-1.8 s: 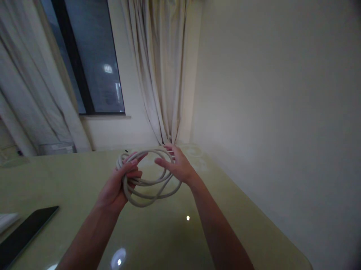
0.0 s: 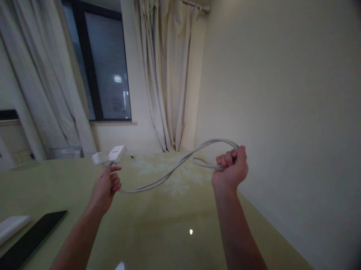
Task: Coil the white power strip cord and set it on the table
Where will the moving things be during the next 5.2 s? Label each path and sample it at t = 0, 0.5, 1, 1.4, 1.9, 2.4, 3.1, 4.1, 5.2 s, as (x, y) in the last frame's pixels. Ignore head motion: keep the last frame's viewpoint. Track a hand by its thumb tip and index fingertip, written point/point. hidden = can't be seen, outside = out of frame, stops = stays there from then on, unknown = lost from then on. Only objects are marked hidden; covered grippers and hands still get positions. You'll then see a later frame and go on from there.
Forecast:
white power strip with cord: (168, 174) (180, 184) (188, 183) (193, 177) (190, 181) (189, 182) (194, 191) (192, 193) (174, 193)
left hand: (113, 165)/(118, 169) (147, 170)/(141, 176) (168, 184)/(164, 184) (187, 190)/(183, 193) (202, 180)/(199, 178) unknown
right hand: (243, 144)/(234, 158) (218, 151)/(219, 162) (217, 160)/(221, 170) (217, 176)/(222, 183) unknown

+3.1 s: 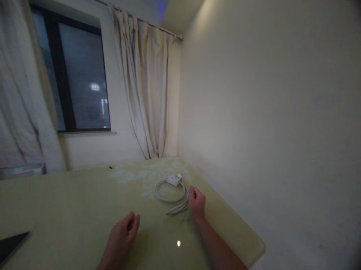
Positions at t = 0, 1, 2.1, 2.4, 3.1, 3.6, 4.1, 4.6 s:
white power strip with cord: (172, 191) (171, 193) (151, 191) (147, 191) (137, 182) (135, 177) (125, 195) (135, 187)
left hand: (141, 217)/(133, 230) (143, 218)/(134, 232) (156, 184)/(158, 188) (153, 180)/(153, 185) (134, 170)/(138, 173) (131, 171)/(134, 174) unknown
right hand: (191, 187)/(192, 197) (182, 190)/(182, 187) (155, 201)/(157, 183) (156, 197)/(156, 185) (152, 173)/(146, 174) (131, 166)/(127, 172) (188, 148)/(183, 148) (186, 148)/(181, 143)

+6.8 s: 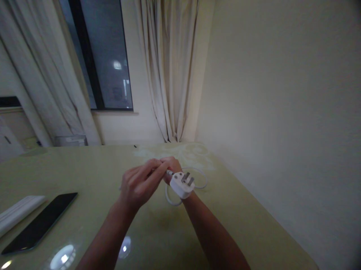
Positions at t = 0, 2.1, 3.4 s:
white power strip with cord: (174, 186) (158, 170) (152, 166)
left hand: (162, 169)/(168, 163) (86, 145)/(93, 150) (161, 155)/(159, 154)
right hand: (151, 164)/(159, 172) (223, 135)/(218, 143) (172, 140)/(162, 152)

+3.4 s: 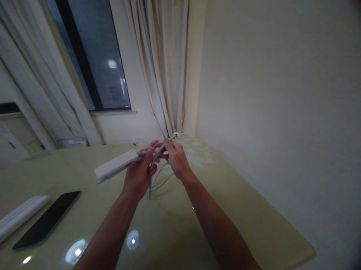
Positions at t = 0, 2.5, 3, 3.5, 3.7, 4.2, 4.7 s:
white power strip with cord: (148, 161) (173, 176) (171, 175) (180, 177) (174, 183) (171, 181) (163, 174)
right hand: (166, 134)/(158, 148) (213, 133)/(197, 143) (200, 124)/(187, 141) (192, 128)/(178, 147) (185, 131)/(171, 153) (182, 132)/(173, 154) (176, 142)/(167, 166)

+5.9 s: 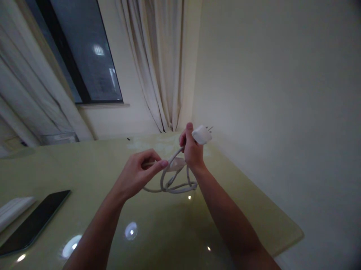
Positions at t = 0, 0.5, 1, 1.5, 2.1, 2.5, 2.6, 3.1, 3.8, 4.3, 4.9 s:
white power strip with cord: (175, 171) (178, 187) (170, 178) (152, 168) (152, 172) (151, 173) (151, 174) (146, 171) (140, 174) (137, 177) (161, 177)
left hand: (166, 160)/(159, 167) (178, 180)/(181, 169) (167, 156)/(169, 161) (143, 149)/(144, 154) (135, 144)/(139, 149) (125, 141)/(133, 146) (122, 141)/(129, 146) (99, 139)/(113, 146) (69, 147)/(88, 155) (84, 136)/(107, 149) (165, 159)/(162, 169)
right hand: (190, 121)/(183, 143) (177, 126)/(170, 149) (178, 125)/(168, 144) (172, 132)/(176, 143) (171, 153)/(171, 149) (172, 158)/(169, 149) (171, 159)/(167, 155) (171, 162)/(157, 154) (167, 172)/(159, 162) (161, 165)/(151, 156) (172, 143)/(166, 143)

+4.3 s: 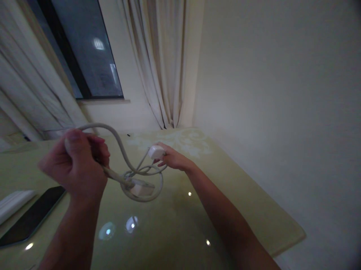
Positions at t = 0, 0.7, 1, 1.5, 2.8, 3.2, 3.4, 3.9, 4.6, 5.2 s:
white power strip with cord: (134, 173) (159, 173) (154, 167) (142, 155) (163, 167) (159, 165) (160, 166) (160, 174) (154, 168) (146, 176)
left hand: (74, 128)/(101, 143) (163, 155)/(160, 165) (146, 141)/(148, 150) (109, 128)/(113, 139) (146, 156)/(163, 146) (149, 148)/(161, 141) (148, 155)/(163, 143) (158, 159)/(162, 154) (145, 151)/(148, 142) (148, 155)/(148, 158)
right hand: (160, 161)/(150, 152) (171, 138)/(165, 139) (164, 141)/(152, 132) (168, 129)/(157, 135) (169, 143)/(164, 125) (168, 142)/(164, 138) (168, 142)/(163, 140) (161, 146)/(157, 141) (160, 151)/(160, 147) (151, 155)/(147, 149)

